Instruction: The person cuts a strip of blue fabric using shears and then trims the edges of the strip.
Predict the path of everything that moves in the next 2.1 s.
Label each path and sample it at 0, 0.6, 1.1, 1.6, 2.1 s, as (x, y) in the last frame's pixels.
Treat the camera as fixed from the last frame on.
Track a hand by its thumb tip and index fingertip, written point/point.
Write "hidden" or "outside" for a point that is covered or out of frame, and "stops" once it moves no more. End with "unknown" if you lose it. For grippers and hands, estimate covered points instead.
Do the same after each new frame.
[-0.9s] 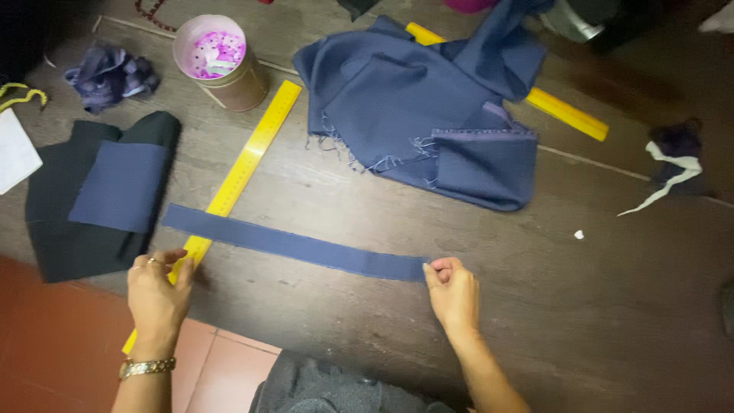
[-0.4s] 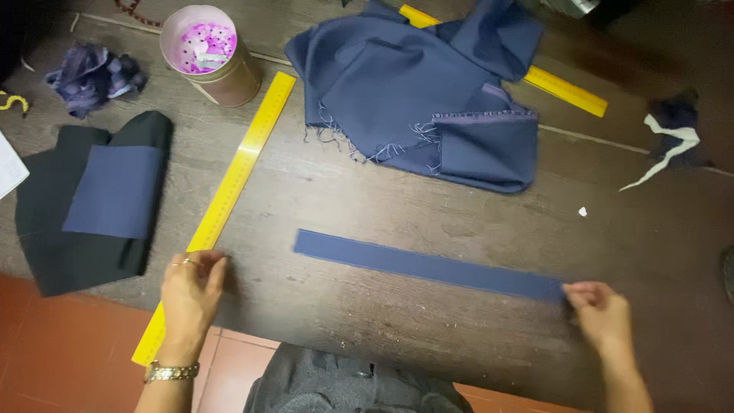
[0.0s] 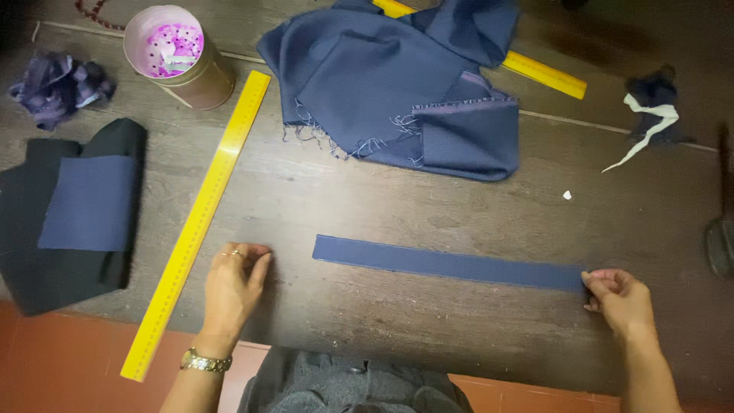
long yellow ruler: (201, 218) (196, 211) (310, 257) (396, 242) (380, 206)
left hand: (264, 258)/(263, 255) (190, 256)/(175, 270) (283, 270)/(281, 256) (391, 241)/(390, 233) (365, 222)/(358, 219)
right hand: (586, 276)/(592, 279) (611, 264)/(613, 266) (646, 236)/(647, 241) (706, 244)/(705, 248) (598, 286)/(602, 288)

